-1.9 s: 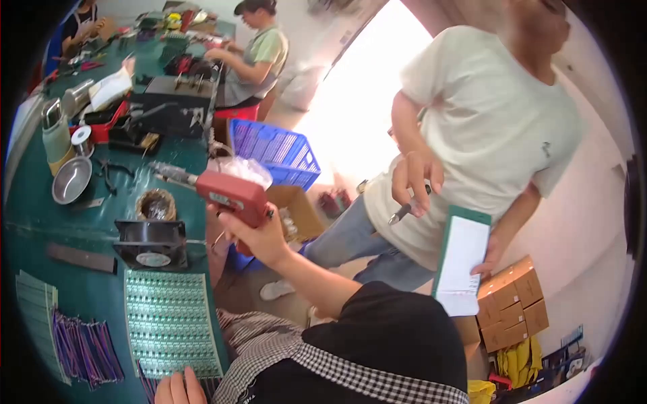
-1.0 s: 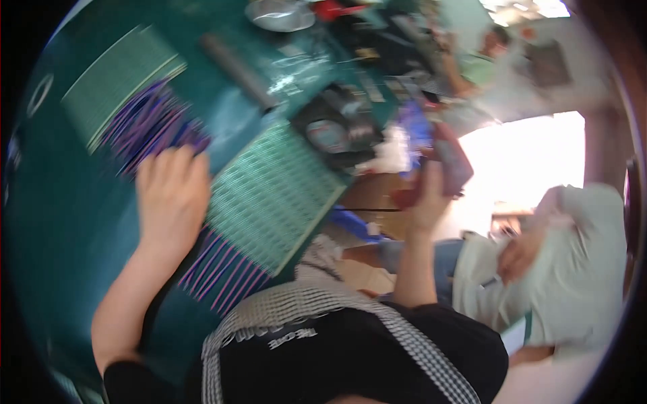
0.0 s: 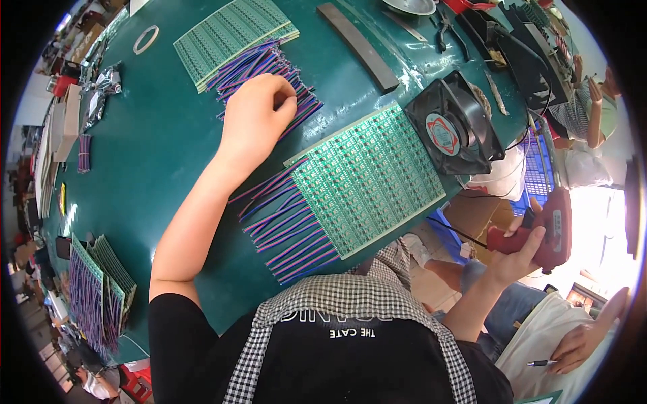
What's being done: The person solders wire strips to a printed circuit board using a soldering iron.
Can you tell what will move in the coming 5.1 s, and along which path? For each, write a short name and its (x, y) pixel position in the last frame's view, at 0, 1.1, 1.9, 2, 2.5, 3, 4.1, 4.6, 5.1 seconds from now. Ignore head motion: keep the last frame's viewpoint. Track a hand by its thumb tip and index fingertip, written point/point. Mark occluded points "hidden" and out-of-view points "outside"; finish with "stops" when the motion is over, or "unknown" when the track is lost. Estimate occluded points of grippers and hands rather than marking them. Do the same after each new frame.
red soldering gun: (554, 217) (456, 218) (416, 219) (417, 220) (425, 223) (422, 227) (427, 221) (421, 223) (419, 219)
multicolored wire strip: hidden (303, 161) (269, 180) stops
left hand: (288, 99)/(285, 97) (298, 171)/(302, 161) (296, 188)/(303, 170) (297, 187)/(304, 168) stops
right hand: (541, 227)/(545, 205) (448, 256)/(434, 220) (406, 266)/(400, 221) (408, 263)/(403, 220) (413, 265)/(406, 225) (405, 275)/(411, 224) (415, 263)/(407, 224) (410, 269)/(409, 222) (414, 256)/(408, 216)

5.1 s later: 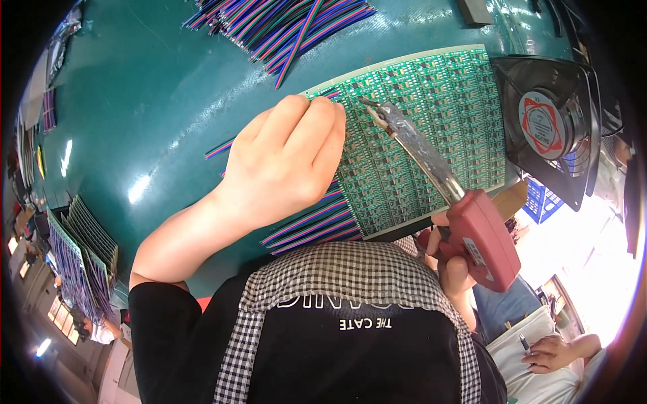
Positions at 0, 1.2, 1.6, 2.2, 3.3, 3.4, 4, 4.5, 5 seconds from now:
red soldering gun: (472, 213) (462, 211) (474, 216) (598, 219) (590, 172) (589, 160) (583, 157) (576, 154) (586, 146)
multicolored wire strip: (269, 119) (269, 124) (270, 124) (275, 119) (283, 128) stops
multicolored wire strip: (298, 42) (298, 42) (298, 42) (298, 42) (248, 50) (251, 67) (259, 81) hidden hidden
left hand: (318, 131)/(329, 113) (320, 140)/(340, 112) (324, 136)/(331, 120) (326, 136)/(344, 110) (250, 60)/(240, 60) (257, 61)/(249, 61) (262, 69)/(250, 67) (221, 65)/(221, 76) (231, 57)/(236, 58)
right hand: (458, 270)/(454, 195) (432, 266)/(454, 193) (447, 267)/(454, 205) (586, 218)/(593, 201) (587, 183)/(586, 156) (589, 184)/(591, 159) (587, 146)/(579, 109) (583, 170)/(582, 138) (590, 163)/(584, 130)

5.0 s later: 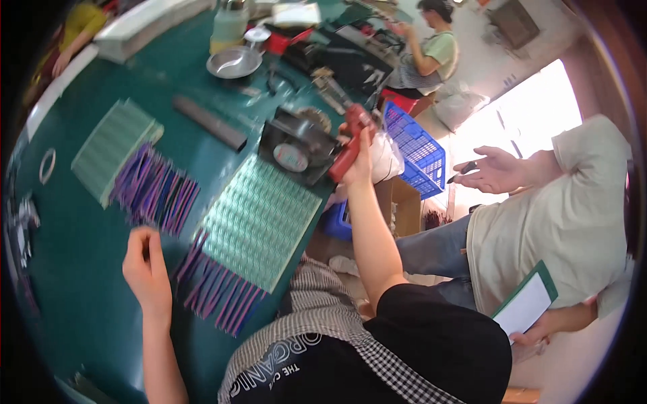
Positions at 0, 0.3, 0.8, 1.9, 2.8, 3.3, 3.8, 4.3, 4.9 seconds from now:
red soldering gun: (358, 123) (372, 117) (389, 140) (316, 180) (310, 234) (314, 240) stops
multicolored wire strip: hidden hidden (149, 262) (172, 237) (193, 269) stops
left hand: (151, 234)/(153, 235) (157, 228)/(153, 216) (139, 233)/(134, 223) (165, 245)/(166, 235) (207, 261)/(206, 245) stops
right hand: (368, 126)/(349, 118) (381, 117)/(372, 102) (408, 148)/(379, 128) (324, 209)/(311, 178) (308, 265)/(303, 249) (317, 284)/(306, 245) (316, 271)/(304, 238) (321, 283)/(307, 247) (321, 276)/(307, 241)

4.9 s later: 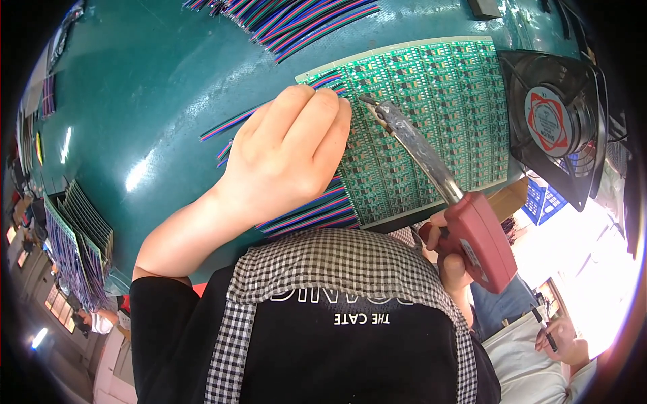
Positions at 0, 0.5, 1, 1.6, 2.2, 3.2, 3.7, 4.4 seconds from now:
red soldering gun: (471, 215) (471, 213) (470, 214) (465, 216) (461, 213) (493, 214) (497, 213) (488, 218)
left hand: (323, 128)/(335, 104) (321, 121)/(333, 105) (326, 126)/(338, 108) (321, 130)/(332, 111) (326, 127)/(338, 109) (329, 118)/(340, 96) (347, 15)/(353, 3) (326, 135)/(338, 118)
right hand: (440, 270)/(456, 194) (437, 261)/(452, 195) (446, 268)/(454, 192) (425, 269)/(448, 196) (428, 267)/(456, 200) (470, 263)/(459, 199) (476, 266)/(470, 202) (470, 265)/(461, 205)

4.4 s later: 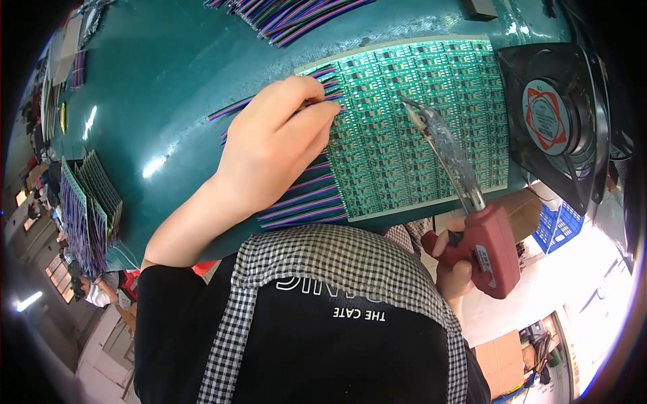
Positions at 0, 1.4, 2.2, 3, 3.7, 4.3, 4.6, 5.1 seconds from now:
red soldering gun: (486, 226) (462, 228) (461, 228) (587, 308) (498, 243) (465, 227) (472, 233) (470, 238)
multicolored wire strip: (326, 100) (292, 121) (290, 122) (296, 111) (288, 125) stops
left hand: (323, 125)/(333, 108) (323, 132)/(333, 111) (322, 136)/(340, 106) (311, 116)/(327, 95) (324, 136)/(343, 109) (323, 139)/(341, 107) (324, 140)/(342, 110) (326, 131)/(338, 113)
right hand: (462, 272)/(460, 213) (419, 270)/(441, 224) (417, 267)/(445, 221) (553, 322)/(583, 274) (457, 273)/(477, 234) (425, 278)/(444, 218) (425, 277)/(441, 229) (417, 281)/(455, 227)

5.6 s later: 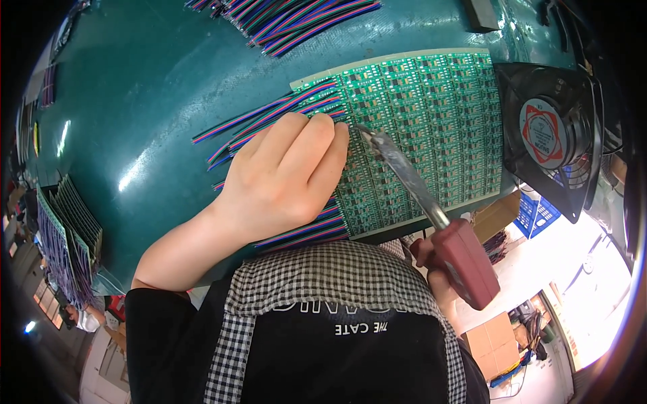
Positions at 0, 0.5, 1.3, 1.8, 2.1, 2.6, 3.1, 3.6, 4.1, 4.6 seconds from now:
red soldering gun: (455, 240) (451, 236) (456, 229) (472, 232) (489, 235) (490, 243) (495, 246) (472, 246) (458, 242) (452, 241)
multicolored wire strip: hidden hidden hidden hidden hidden hidden (339, 46) (303, 149) stops
left hand: (320, 147)/(332, 129) (316, 161)/(341, 129) (318, 156)/(340, 122) (322, 149)/(334, 125) (325, 155)/(337, 123) (340, 10)/(342, 4) (328, 50)/(337, 40) (323, 155)/(340, 134) (326, 155)/(340, 134) (330, 154)/(342, 136)
right hand: (408, 282)/(442, 231) (409, 277)/(433, 231) (412, 274)/(432, 222) (446, 279)/(452, 220) (463, 281)/(469, 221) (463, 285)/(468, 228) (467, 284)/(479, 226) (443, 291)/(444, 231) (423, 284)/(431, 232) (409, 281)/(435, 233)

